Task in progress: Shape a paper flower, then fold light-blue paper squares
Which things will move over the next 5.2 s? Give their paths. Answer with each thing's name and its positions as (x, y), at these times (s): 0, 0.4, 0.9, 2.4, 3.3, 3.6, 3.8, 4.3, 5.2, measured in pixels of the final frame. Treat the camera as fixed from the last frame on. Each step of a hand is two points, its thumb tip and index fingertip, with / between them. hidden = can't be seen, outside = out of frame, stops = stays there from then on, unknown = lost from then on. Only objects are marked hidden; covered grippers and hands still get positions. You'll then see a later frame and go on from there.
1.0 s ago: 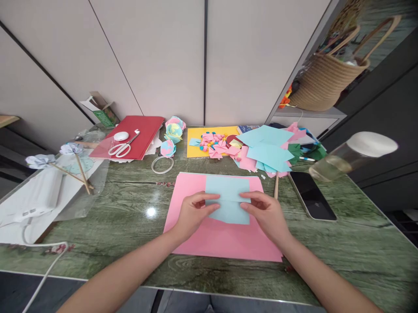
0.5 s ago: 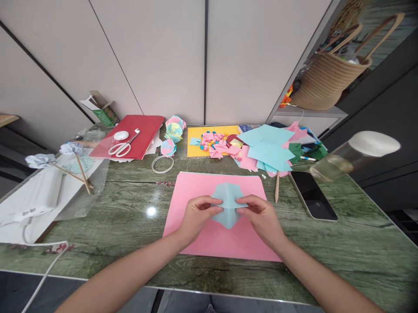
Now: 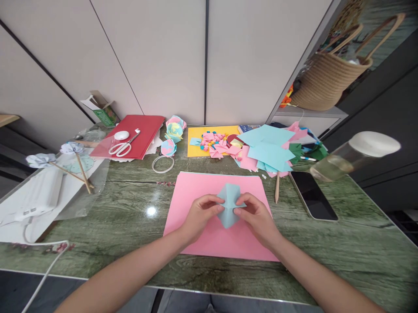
light-blue paper square: (229, 206) (229, 208) (228, 208) (229, 216) (226, 220) (230, 218) (229, 219) (227, 209) (230, 207)
left hand: (224, 208)/(223, 204) (227, 214)/(226, 202) (228, 213)/(226, 206) (231, 220)/(227, 215) (227, 210)/(223, 209) (225, 207)/(222, 210) (225, 207)/(222, 211) (221, 202)/(220, 202) (223, 205)/(223, 198)
right hand: (234, 210)/(237, 207) (232, 212)/(232, 208) (233, 210)/(233, 208) (237, 218)/(232, 220) (230, 214)/(228, 209) (233, 210)/(229, 206) (230, 216)/(226, 203) (230, 215)/(231, 193) (238, 210)/(238, 200)

